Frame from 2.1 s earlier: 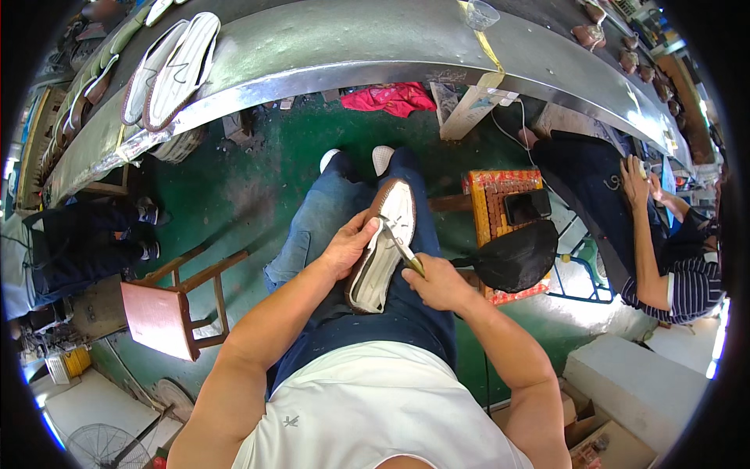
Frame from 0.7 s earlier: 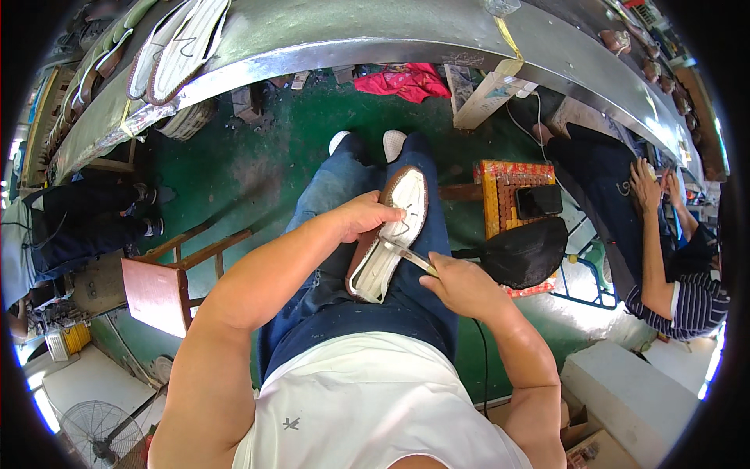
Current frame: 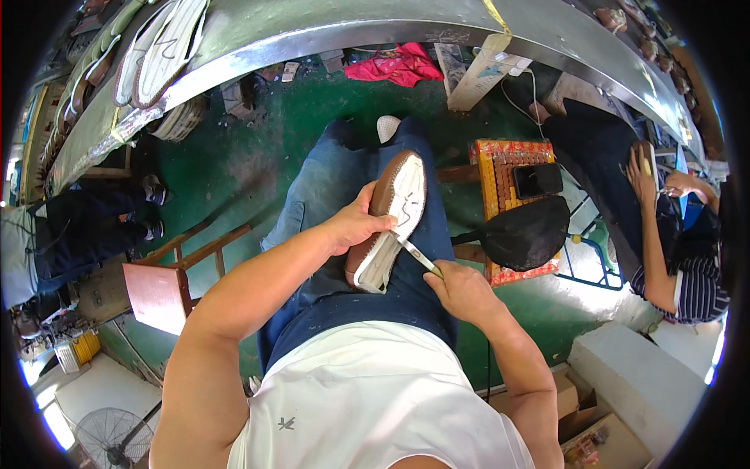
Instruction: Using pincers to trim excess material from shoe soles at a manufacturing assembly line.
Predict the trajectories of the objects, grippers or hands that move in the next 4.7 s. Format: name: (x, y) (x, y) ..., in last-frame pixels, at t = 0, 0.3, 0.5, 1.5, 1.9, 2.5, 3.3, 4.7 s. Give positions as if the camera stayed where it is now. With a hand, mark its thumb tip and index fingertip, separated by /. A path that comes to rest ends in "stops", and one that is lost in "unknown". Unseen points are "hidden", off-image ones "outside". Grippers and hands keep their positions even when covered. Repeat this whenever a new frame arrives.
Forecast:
metal lasting pincers: (417, 254) (405, 257) (403, 251) (407, 275) (429, 215) (417, 235) (440, 207) outside
brown shoe with white underside: (389, 222) (383, 221) (381, 220) (390, 221) (388, 218) (384, 216) outside outside
left hand: (398, 221)/(386, 183) (393, 219)/(381, 184) (389, 214)/(383, 185) (394, 227)/(367, 187) (380, 248)/(362, 203) (374, 251)/(358, 199) outside outside
right hand: (426, 277)/(439, 274) (418, 277)/(433, 260) (410, 271)/(421, 256) (416, 298)/(433, 290) (437, 243)/(441, 255) (425, 259)/(429, 259) (447, 221)/(435, 235) outside

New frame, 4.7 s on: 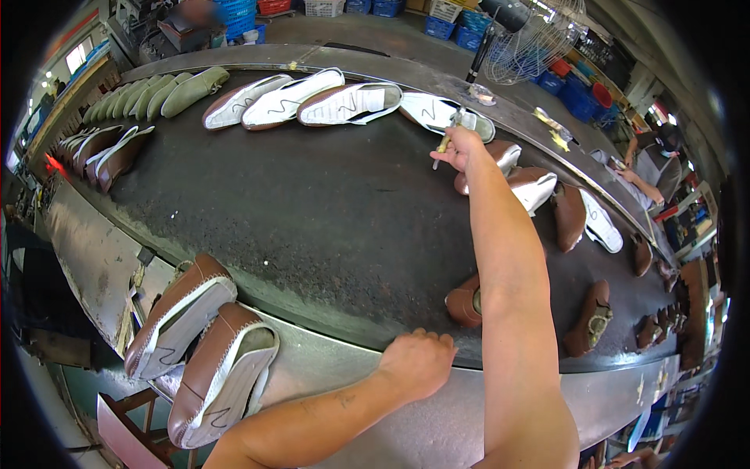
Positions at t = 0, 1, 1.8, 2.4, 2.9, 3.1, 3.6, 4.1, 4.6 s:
metal lasting pincers: (446, 140) outside outside outside outside outside outside outside outside
brown shoe with white underside: (445, 115) outside outside outside outside outside outside outside outside
left hand: (453, 354)/(434, 354) outside outside outside outside outside outside outside outside
right hand: (446, 127)/(445, 129) outside outside outside outside outside outside outside outside

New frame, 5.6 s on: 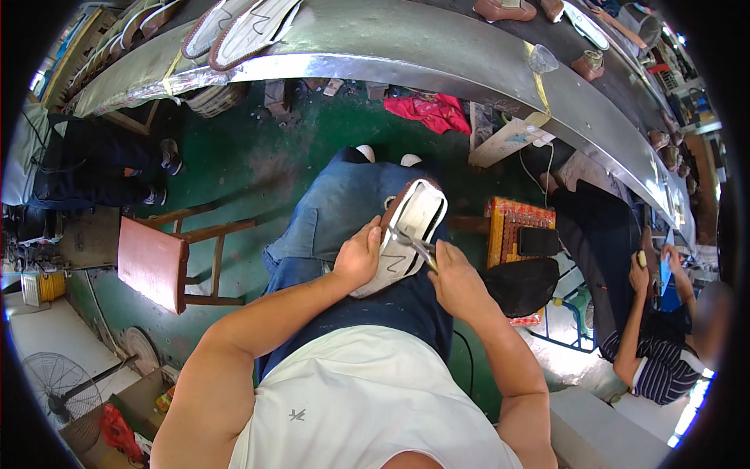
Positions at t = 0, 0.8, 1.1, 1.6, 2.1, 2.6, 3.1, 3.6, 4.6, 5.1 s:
metal lasting pincers: (420, 249) (436, 226) (429, 245) (466, 261) (431, 268) (417, 265) (431, 243) (437, 265) (426, 237) (427, 248)
brown shoe with white underside: (402, 238) (412, 236) (408, 238) (427, 206) (412, 237) (404, 238) (411, 237) (424, 237) (413, 236) (409, 234)
left hand: (375, 229)/(377, 220) (401, 258)/(415, 229) (388, 255)/(371, 227) (406, 242)/(434, 151) (385, 250)/(388, 235) (386, 234)/(390, 219) (401, 247)/(392, 208) (404, 247)/(421, 221) (395, 252)/(382, 206) (392, 248)/(389, 207)
right hand: (429, 274)/(436, 249) (438, 241)/(445, 236) (430, 263)/(435, 257) (452, 285)/(449, 275) (440, 295)/(443, 267) (420, 287)/(428, 280) (430, 271)/(436, 263) (441, 279)/(427, 284) (430, 253)/(430, 266) (431, 270)/(431, 278)

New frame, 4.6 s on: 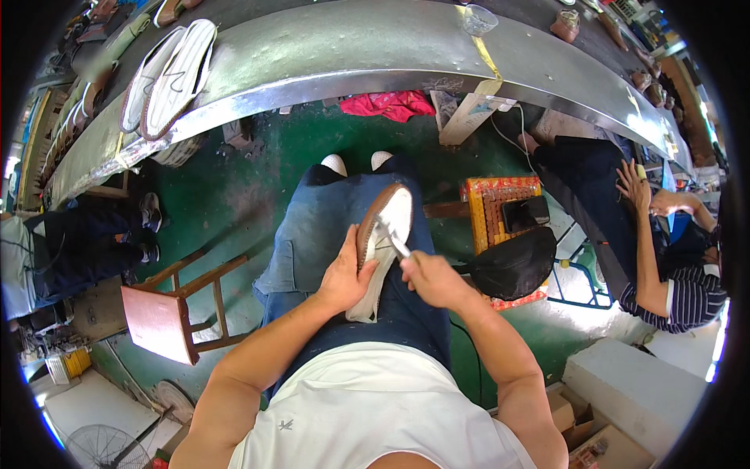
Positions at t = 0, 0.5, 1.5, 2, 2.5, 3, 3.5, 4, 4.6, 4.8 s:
metal lasting pincers: (397, 244) (401, 255) (422, 211) (426, 218) (429, 224) (418, 221) (390, 262) (394, 239) (411, 287) (427, 273)
brown shoe with white underside: (380, 250) (374, 248) outside outside stops
brown shoe with white underside: hidden hidden outside outside outside outside (352, 275) (353, 282) (355, 275) (351, 273)
left hand: (372, 265)/(347, 223) (367, 262)/(356, 222) outside outside outside (253, 80)/(272, 70) (341, 294)/(339, 254) (352, 284)/(343, 249) (362, 261)/(354, 243) (359, 269)/(353, 245)
right hand: (404, 260)/(410, 272) (410, 277)/(414, 282) (430, 221)/(419, 238) (520, 177)/(508, 188) (429, 205)/(417, 222) (419, 233)/(408, 245) (385, 289)/(399, 263) (391, 269)/(403, 254) (425, 313)/(430, 311) (428, 296)/(421, 304)

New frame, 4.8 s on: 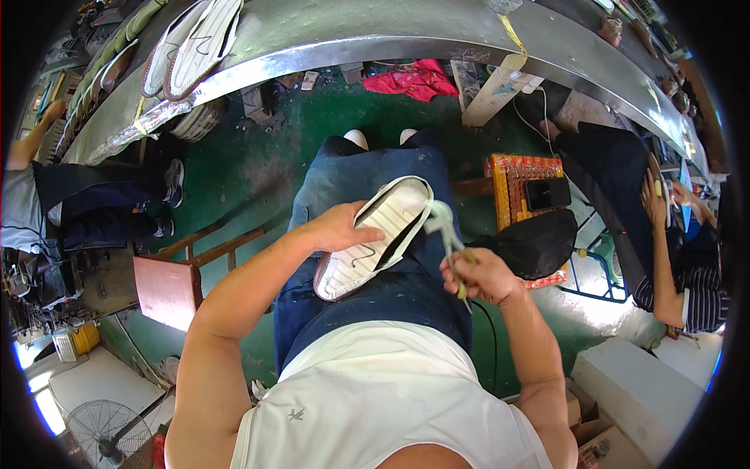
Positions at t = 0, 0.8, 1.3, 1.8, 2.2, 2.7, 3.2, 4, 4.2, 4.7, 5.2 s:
metal lasting pincers: (451, 244) (438, 243) (387, 231) (374, 206) (380, 211) (390, 187) (449, 219) (405, 239) (416, 212) (432, 185) (420, 206)
brown shoe with white underside: (374, 238) (356, 213) (318, 242) (321, 233) (322, 228) (333, 218) (388, 222) (395, 206) stops
left hand: (382, 236)/(376, 214) (368, 191)/(360, 135) (331, 207)/(328, 161) (323, 191)/(325, 161) (322, 183)/(322, 157) (321, 222)/(318, 203) (372, 244)/(383, 196) (365, 194)/(373, 195) (370, 198)/(373, 195) (391, 211)/(395, 181) (384, 224)/(367, 201)
right hand: (451, 268)/(443, 276) (438, 281)/(432, 268) (392, 262)/(390, 269) (380, 231)/(383, 215) (387, 242)/(397, 239) (370, 225)/(391, 217) (442, 250)/(446, 248) (409, 262)/(417, 251) (424, 238)/(431, 223) (437, 207)/(443, 209) (422, 223)/(432, 225)

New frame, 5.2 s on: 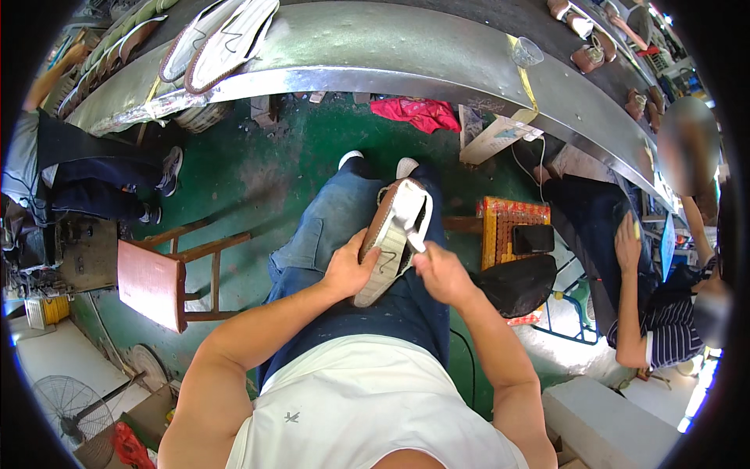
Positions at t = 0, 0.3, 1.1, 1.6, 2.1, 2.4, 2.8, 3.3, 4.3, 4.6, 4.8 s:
metal lasting pincers: (414, 239) (422, 251) (432, 268) (413, 253) (425, 260) (447, 223) (435, 259) (422, 270) (415, 306) (424, 301) (426, 268)
left hand: (377, 251)/(363, 226) (375, 288)/(367, 233) (392, 211)/(399, 216) (387, 214)/(389, 213) (411, 215)/(403, 210) (414, 220)/(401, 214) (414, 223)/(402, 217) (414, 222)/(401, 217) (406, 256)/(385, 213) (387, 285)/(368, 238) (394, 283)/(370, 233)
right hand: (414, 255)/(422, 258) (424, 271)/(424, 280) (438, 297)/(440, 277) (412, 274)/(420, 268) (426, 273)/(416, 278) (448, 247)/(444, 258) (445, 283)/(451, 287) (433, 294)/(438, 272) (424, 321)/(433, 317) (434, 312)/(436, 327) (431, 297)/(434, 301)

